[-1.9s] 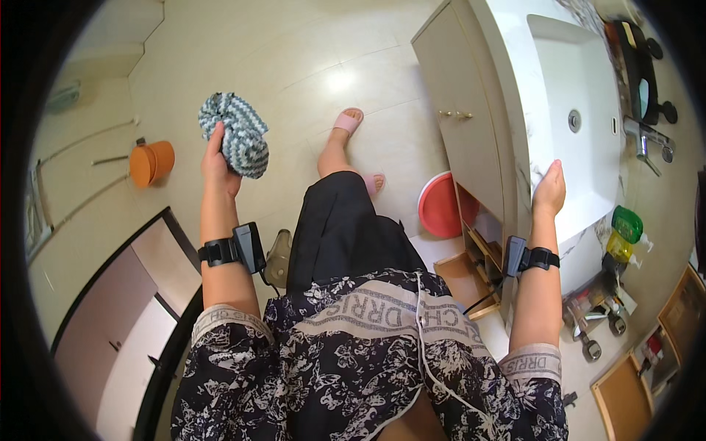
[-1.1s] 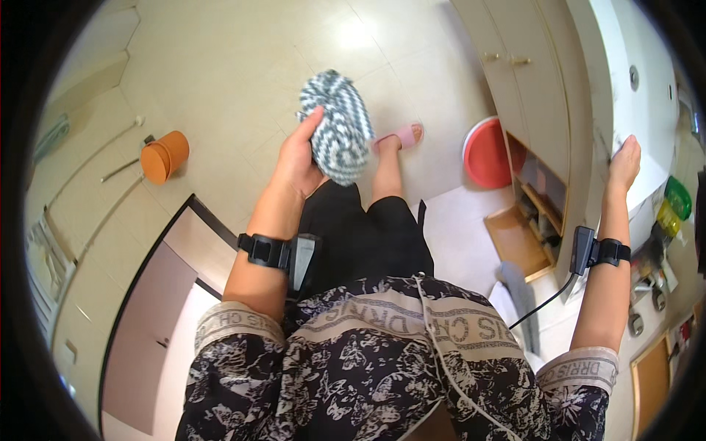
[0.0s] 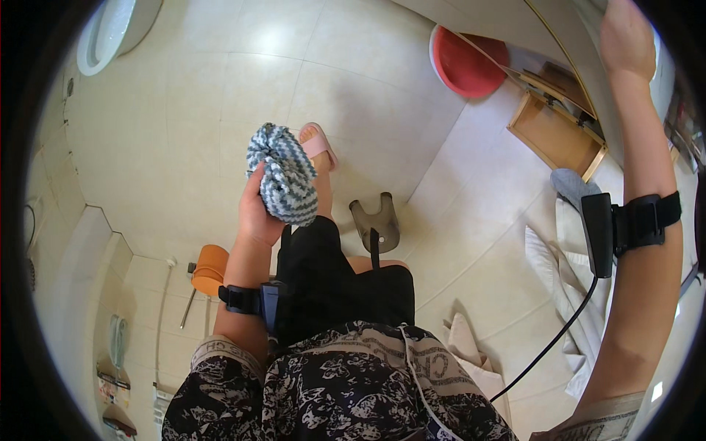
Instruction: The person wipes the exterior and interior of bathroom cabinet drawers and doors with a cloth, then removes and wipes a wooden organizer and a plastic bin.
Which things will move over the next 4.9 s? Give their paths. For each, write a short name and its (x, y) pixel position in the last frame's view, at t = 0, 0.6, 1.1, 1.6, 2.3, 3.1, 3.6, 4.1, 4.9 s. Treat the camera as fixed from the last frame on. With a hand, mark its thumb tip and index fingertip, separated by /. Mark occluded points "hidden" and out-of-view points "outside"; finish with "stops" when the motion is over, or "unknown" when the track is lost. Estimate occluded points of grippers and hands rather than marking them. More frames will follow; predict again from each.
blue and white striped cloth: (284, 174) (286, 176) (297, 181) (301, 181) (290, 176) (520, 34) (348, 47) (400, 111) (424, 30)
translucent gray plastic stool: (376, 225) (376, 225) (376, 225) (376, 225) (376, 225) (376, 225) (376, 225) (367, 123) (372, 123)
left hand: (260, 165)/(283, 157) (261, 169)/(283, 160) (276, 173)/(301, 168) (282, 176)/(303, 167) (265, 172)/(287, 156) (546, 44)/(521, 28) (339, 36)/(345, 34) (391, 94)/(390, 95) (408, 21)/(422, 12)

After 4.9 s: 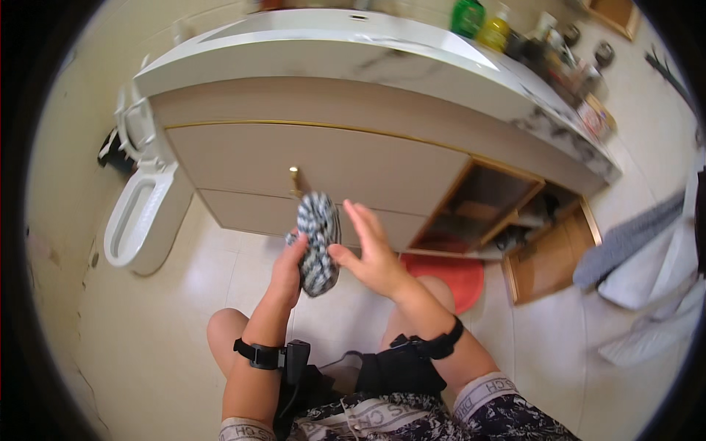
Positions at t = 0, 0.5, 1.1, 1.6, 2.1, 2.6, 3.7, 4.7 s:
blue and white striped cloth: (318, 243) (480, 184) (229, 118) (456, 140) (414, 144) (430, 155) (435, 135) (332, 132)
left hand: (299, 238)/(312, 230) (296, 201)/(301, 182) (292, 204)/(287, 185) (291, 208)/(288, 185) (298, 188)/(286, 181) (295, 182)/(285, 188) (298, 192)/(288, 197) (293, 195)/(286, 194)
right hand: (332, 245)/(344, 201) (490, 184)/(500, 172) (252, 148)/(237, 129) (445, 163)/(455, 124) (413, 169)/(427, 130) (444, 159)/(446, 133) (439, 150)/(434, 118) (352, 122)/(347, 109)

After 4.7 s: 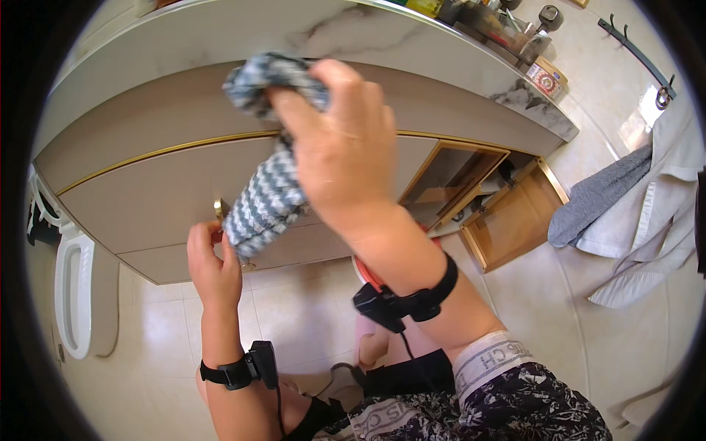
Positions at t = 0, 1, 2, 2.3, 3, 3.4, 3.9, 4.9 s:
blue and white striped cloth: (274, 138) (269, 204) (268, 219) (267, 220) (271, 220) (273, 217) (422, 115) (242, 91)
left hand: (231, 229)/(222, 229) (304, 252)/(242, 203) (259, 235)/(230, 190) (258, 236)/(230, 192) (262, 236)/(232, 193) (269, 244)/(240, 199) (269, 257)/(261, 200) (227, 258)/(214, 211)
right hand: (301, 118)/(292, 99) (281, 234)/(274, 195) (360, 62)/(357, 101) (352, 61)/(348, 101) (344, 64)/(341, 105) (275, 237)/(285, 190) (454, 68)/(481, 59) (247, 118)/(223, 94)

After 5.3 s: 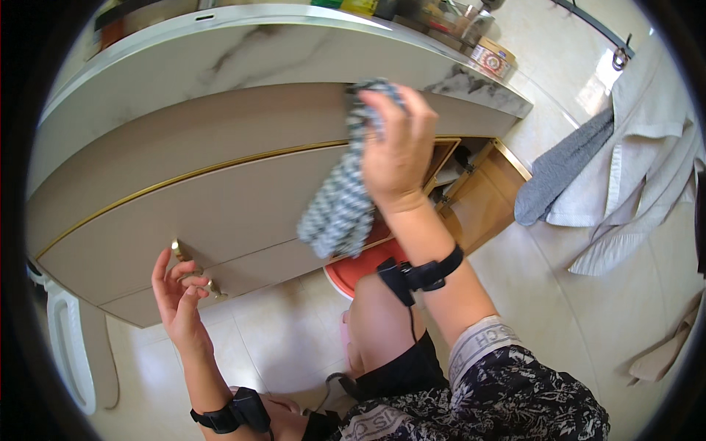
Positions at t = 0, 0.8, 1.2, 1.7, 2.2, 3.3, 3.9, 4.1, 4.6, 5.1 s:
blue and white striped cloth: (351, 176) (483, 159) (435, 157) (317, 236) (458, 177) (442, 172) (393, 186) (378, 214) (237, 260) (365, 199)
beige upper drawer with gold handle: (188, 226) (188, 226) (188, 226) (188, 226) (188, 226) (188, 226) (188, 226) (188, 226) (188, 226) (202, 249)
left hand: (191, 288)/(171, 248) (189, 284)/(161, 253) (186, 280)/(162, 252) (192, 285)/(165, 251) (189, 288)/(166, 255) (187, 282)/(162, 253) (182, 291)/(165, 257) (192, 290)/(172, 257) (203, 291)/(187, 262) (206, 305)/(201, 289)
right hand: (376, 116)/(372, 93) (510, 120)/(517, 120) (451, 121)/(478, 107) (303, 205)/(285, 176) (491, 140)/(509, 128) (482, 135)/(491, 118) (423, 165)/(455, 147) (383, 203)/(412, 188) (257, 265)/(229, 257) (386, 191)/(389, 148)

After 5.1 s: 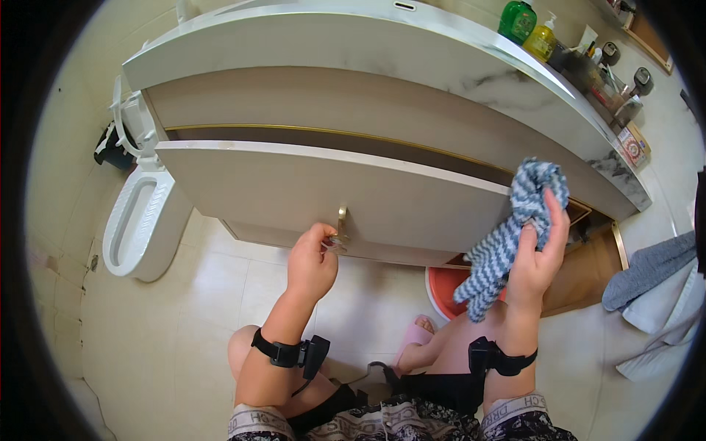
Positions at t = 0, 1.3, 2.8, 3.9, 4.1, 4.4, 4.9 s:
blue and white striped cloth: (516, 226) (536, 267) (501, 251) (309, 287) (196, 261) (145, 221) (308, 282)
beige upper drawer with gold handle: (342, 202) (325, 240) (457, 259) (348, 256) (336, 251) (334, 247) (362, 254)
left hand: (327, 249)/(330, 234) (299, 293)/(306, 286) (475, 265)/(525, 220) (283, 245)/(301, 223) (163, 222)/(170, 202) (131, 222)/(131, 204) (291, 266)/(299, 248)
right hand: (532, 227)/(549, 195) (552, 278)/(559, 242) (538, 269)/(533, 254) (533, 275)/(517, 256) (535, 276)/(519, 257) (533, 283)/(519, 262) (535, 294)/(511, 274)

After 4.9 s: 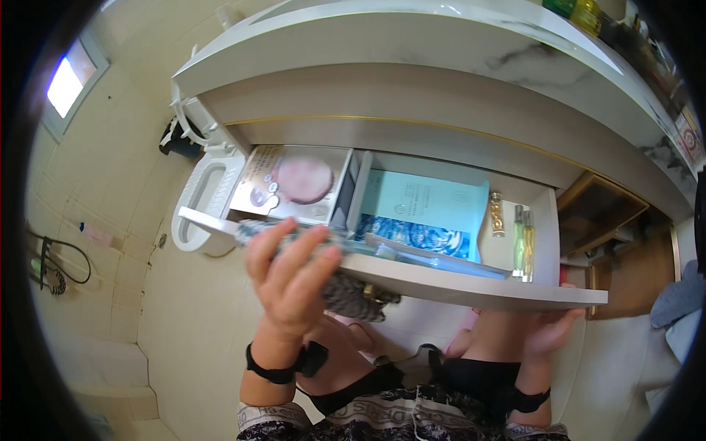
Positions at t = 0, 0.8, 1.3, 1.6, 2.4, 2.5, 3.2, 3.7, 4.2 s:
blue and white striped cloth: (336, 276) (232, 239) (281, 257) (254, 249) (312, 245) (341, 262) (473, 328) (559, 262) (507, 284)
beige upper drawer with gold handle: (392, 254) (397, 253) (380, 238) (387, 229) (408, 204) (403, 207) (412, 223) (442, 225) (429, 233)
left hand: (323, 260)/(330, 245) (191, 213)/(187, 200) (246, 236)/(241, 226) (220, 234)/(219, 224) (294, 227)/(296, 220) (334, 247)/(338, 237) (458, 339)/(469, 310) (429, 214)/(409, 190) (383, 236)/(362, 193)
right hand: (582, 312)/(562, 285) (569, 307)/(564, 279) (586, 298)/(578, 268) (591, 297)/(582, 268) (598, 263)/(586, 237) (592, 262)/(580, 234) (458, 339)/(483, 299) (555, 265)/(566, 238) (524, 278)/(515, 266)

